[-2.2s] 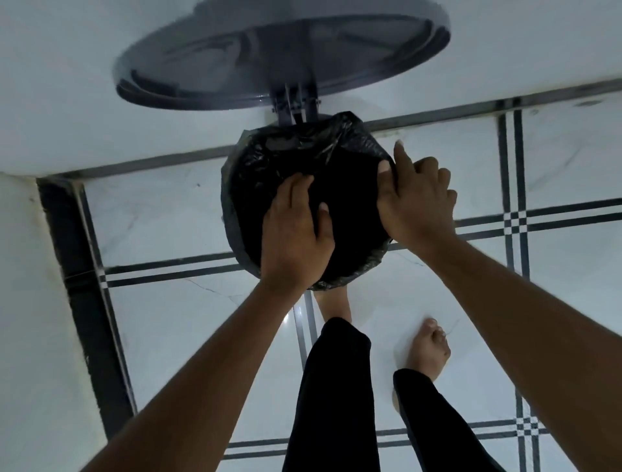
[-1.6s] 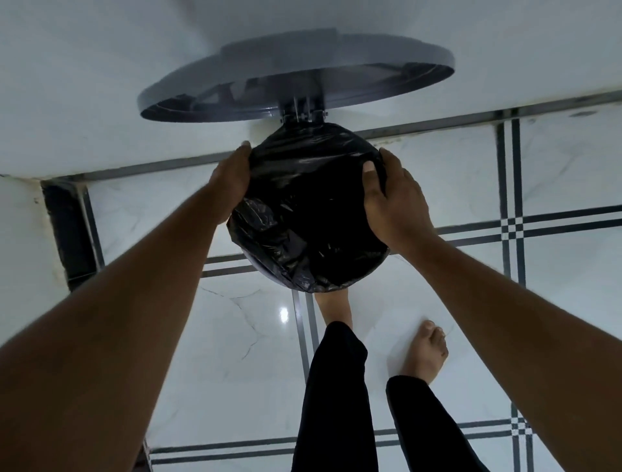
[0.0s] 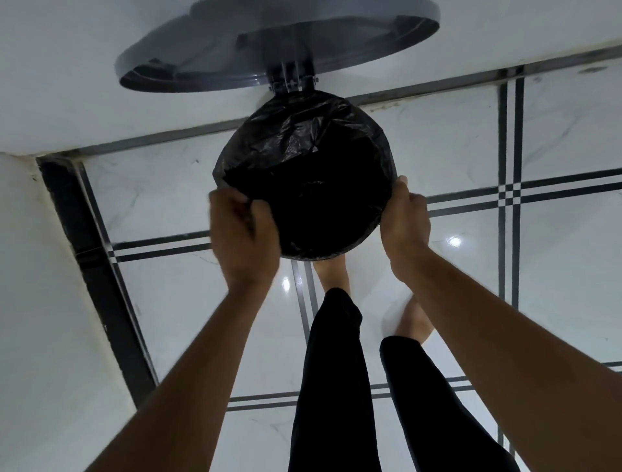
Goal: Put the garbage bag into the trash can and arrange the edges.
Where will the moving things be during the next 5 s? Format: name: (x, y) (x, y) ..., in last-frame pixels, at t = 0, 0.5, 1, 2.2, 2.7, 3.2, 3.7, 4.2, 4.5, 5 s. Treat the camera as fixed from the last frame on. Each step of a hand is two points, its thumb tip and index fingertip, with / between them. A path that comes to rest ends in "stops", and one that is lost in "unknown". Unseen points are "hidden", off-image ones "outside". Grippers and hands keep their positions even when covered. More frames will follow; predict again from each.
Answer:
right hand: (404, 178)/(391, 193) (388, 138)/(377, 144) (386, 136)/(380, 140) (373, 107)/(397, 115) (410, 179)/(379, 192) (401, 155)/(399, 169) (386, 121)/(367, 147) (381, 117)/(372, 139) (343, 114)/(348, 86) (340, 93)/(343, 104)

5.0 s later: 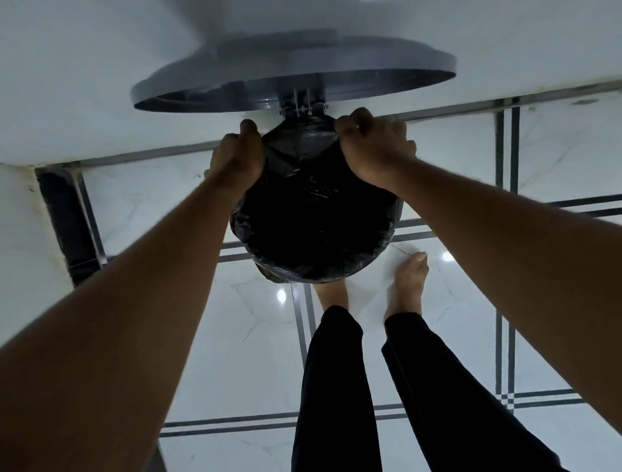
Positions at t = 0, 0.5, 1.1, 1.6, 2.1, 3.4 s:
left hand: (245, 123)/(248, 142) (230, 195)/(222, 212) (236, 246)/(256, 249) (232, 233)/(253, 229) (208, 188)/(216, 201) (247, 119)/(275, 154)
right hand: (348, 120)/(350, 130) (415, 160)/(415, 166) (405, 198)/(383, 222) (406, 204)/(377, 217) (405, 196)/(383, 204) (381, 118)/(367, 147)

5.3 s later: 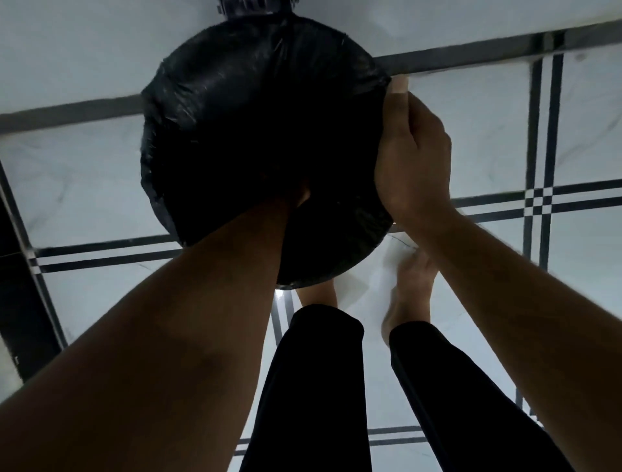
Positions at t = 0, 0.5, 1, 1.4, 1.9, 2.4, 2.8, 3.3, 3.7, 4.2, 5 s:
black garbage bag: (269, 151) (280, 150) (293, 158) (284, 155) (281, 157) (288, 153) (284, 161) (290, 158) (283, 159) stops
right hand: (404, 88)/(375, 141) (426, 66)/(400, 90) (393, 13)/(361, 76) (446, 154)/(403, 192) (447, 134)/(411, 168) outside/(348, 44) outside/(349, 48) (415, 4)/(405, 68) (445, 50)/(446, 102) (447, 175)/(415, 199) (434, 175)/(402, 201)

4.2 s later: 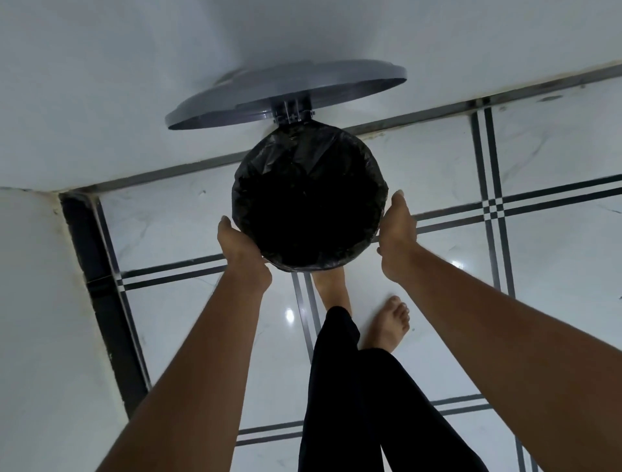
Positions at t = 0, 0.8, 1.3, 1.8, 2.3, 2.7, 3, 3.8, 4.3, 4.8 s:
black garbage bag: (309, 196) (309, 193) (321, 189) (314, 191) (313, 189) (313, 191) (316, 188) (303, 190) (312, 192) (309, 189)
left hand: (235, 220)/(256, 230) (308, 190)/(298, 168) (264, 141)/(256, 142) (267, 135)/(272, 151) (263, 126)/(274, 135) (259, 135)/(262, 150) (273, 172)/(270, 181) (311, 206)/(300, 207) (263, 244)/(278, 243) (235, 199)/(245, 203)
right hand: (399, 196)/(388, 211) (396, 196)/(382, 213) (387, 141)/(383, 147) (353, 123)/(354, 142) (358, 114)/(353, 131) (368, 124)/(365, 143) (379, 145)/(377, 152) (388, 162)/(376, 168) (390, 216)/(375, 219) (387, 157)/(384, 161)

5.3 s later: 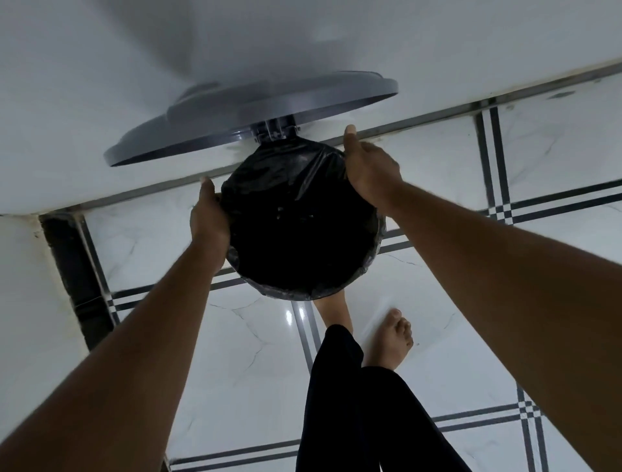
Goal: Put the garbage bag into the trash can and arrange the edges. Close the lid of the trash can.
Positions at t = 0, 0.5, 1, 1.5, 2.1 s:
black garbage bag: (301, 218) (302, 218) (294, 220) (252, 281) hidden
gray trash can lid: (253, 115) (253, 115) (253, 115) (253, 115) (288, 228)
left hand: (202, 169)/(238, 195) (227, 158)/(250, 173) (206, 160)/(217, 162) (140, 217)/(164, 205) (265, 225)/(252, 202)
right hand: (351, 119)/(340, 153) (332, 122)/(330, 142) (346, 151)/(351, 157) (352, 135)/(363, 115) (317, 204)/(328, 178)

